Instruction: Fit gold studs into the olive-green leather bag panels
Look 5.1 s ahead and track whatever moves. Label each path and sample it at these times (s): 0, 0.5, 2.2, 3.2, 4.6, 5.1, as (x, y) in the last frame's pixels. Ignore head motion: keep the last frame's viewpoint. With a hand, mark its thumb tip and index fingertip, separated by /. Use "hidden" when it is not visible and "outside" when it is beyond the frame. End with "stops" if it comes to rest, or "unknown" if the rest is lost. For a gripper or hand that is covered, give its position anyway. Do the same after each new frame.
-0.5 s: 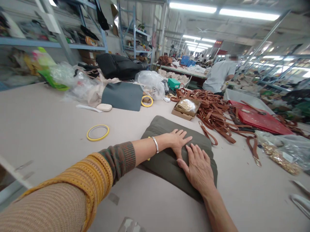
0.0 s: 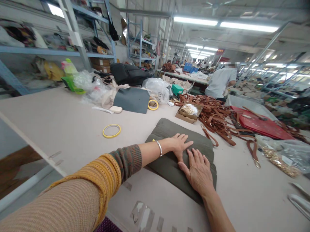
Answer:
yellow tape roll: (111, 131) (111, 131) (117, 133) outside outside outside
stack of olive-green leather panels: (179, 155) (180, 158) outside stops
left hand: (182, 163)/(193, 143) (180, 171)/(192, 149) (119, 140)/(120, 140) unknown
right hand: (180, 163)/(189, 152) (179, 170)/(186, 157) outside outside outside outside

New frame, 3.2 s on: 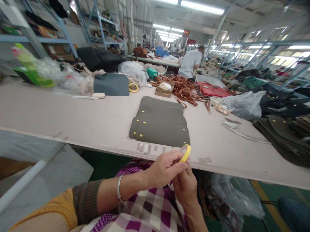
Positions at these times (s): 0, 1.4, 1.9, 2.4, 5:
yellow tape roll: (183, 155) (189, 167) (195, 176) (217, 210) hidden
right hand: (175, 170)/(172, 162) (194, 186)/(194, 183) (204, 197)/(204, 195) outside (178, 191)/(179, 190)

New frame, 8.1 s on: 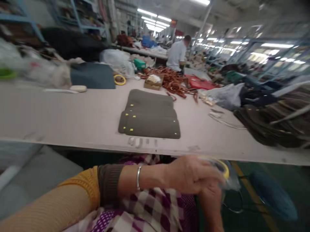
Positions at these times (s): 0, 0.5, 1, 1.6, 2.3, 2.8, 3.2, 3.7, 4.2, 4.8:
yellow tape roll: (215, 169) (157, 119) (157, 120) (157, 120) (157, 118) (161, 127) (160, 128) (159, 125) stops
left hand: (210, 183)/(216, 186) (162, 125)/(164, 126) (161, 126)/(164, 127) (161, 126)/(164, 127) (162, 125)/(164, 125) (166, 131)/(170, 120) (167, 133)/(169, 126) (167, 129)/(168, 130) (164, 130)/(164, 132) (164, 130)/(164, 133)
right hand: (192, 170)/(190, 170) (175, 135)/(176, 137) (172, 134)/(174, 136) (174, 134)/(177, 134) (174, 135)/(174, 137) (176, 134)/(175, 131) (170, 134)/(168, 134) (172, 129)/(171, 129) (175, 124)/(176, 122) (171, 126)/(174, 124)

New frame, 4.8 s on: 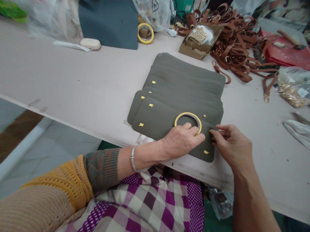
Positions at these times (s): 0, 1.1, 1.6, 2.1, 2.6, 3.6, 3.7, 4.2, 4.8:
yellow tape roll: (188, 124) (184, 121) (181, 131) (182, 122) (177, 119) (175, 118) (173, 119) (176, 127) (180, 125)
olive-green leather panel: (174, 129) (170, 133) (164, 143) stops
left hand: (198, 138)/(195, 140) (191, 136)/(195, 137) (193, 147)/(199, 133) (195, 140)/(193, 140) (187, 134)/(183, 135) (182, 131)/(182, 132) (182, 133)/(182, 133) (188, 141)/(195, 127) (191, 142)/(189, 142)
right hand: (211, 130)/(215, 127) (206, 147)/(204, 147) (198, 148)/(192, 146) (200, 137)/(199, 137) (203, 123)/(203, 125) (202, 122)/(201, 123) (202, 121)/(201, 123) (196, 144)/(194, 137) (199, 144)/(196, 143)

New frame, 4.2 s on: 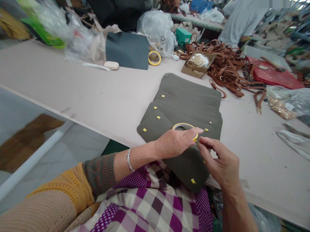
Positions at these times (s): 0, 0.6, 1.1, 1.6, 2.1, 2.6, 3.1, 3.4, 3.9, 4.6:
left hand: (196, 143)/(201, 132) (198, 145)/(196, 145) (198, 144)/(196, 146) (196, 143)/(194, 144) (197, 142)/(195, 143) (198, 141)/(196, 141) (197, 140)/(195, 140) (198, 140)/(196, 140) (197, 140)/(197, 140) (205, 120)/(206, 119)
right hand: (203, 146)/(200, 141) (205, 147)/(202, 147) (210, 143)/(210, 144) (203, 147)/(203, 148) (206, 152)/(206, 151) (207, 141)/(206, 142) (206, 130)/(206, 130) (207, 130)/(204, 128) (206, 186)/(207, 184) (211, 159)/(212, 156)

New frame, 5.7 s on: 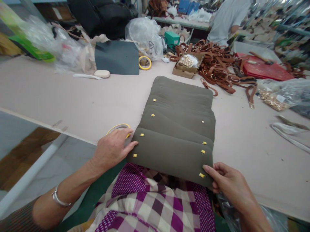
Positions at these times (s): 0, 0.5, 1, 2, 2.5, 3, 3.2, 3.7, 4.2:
yellow tape roll: (119, 132) (133, 119) (150, 122) (124, 113) (132, 121) (165, 138) (173, 143) (174, 144) (186, 132)
olive-green leather panel: (170, 156) (174, 143) (173, 143) (163, 143) (172, 146) (170, 148) stops
olive-green leather panel: (175, 132) (175, 138) (174, 137) (170, 136) hidden hidden hidden hidden hidden
left hand: (135, 141)/(133, 132) (141, 125)/(141, 117) (153, 129)/(158, 126) (135, 119)/(132, 108) (137, 124)/(137, 116) (174, 150)/(177, 136) (182, 158)/(186, 143) (184, 160)/(185, 157) (198, 145)/(195, 146)
right hand: (203, 165)/(209, 174) (203, 161)/(207, 162) (202, 158)/(207, 171) (202, 154)/(208, 151) (205, 159)/(209, 154) (208, 160)/(209, 157) (196, 160)/(192, 153) (191, 161)/(189, 162) (210, 144)/(210, 146)

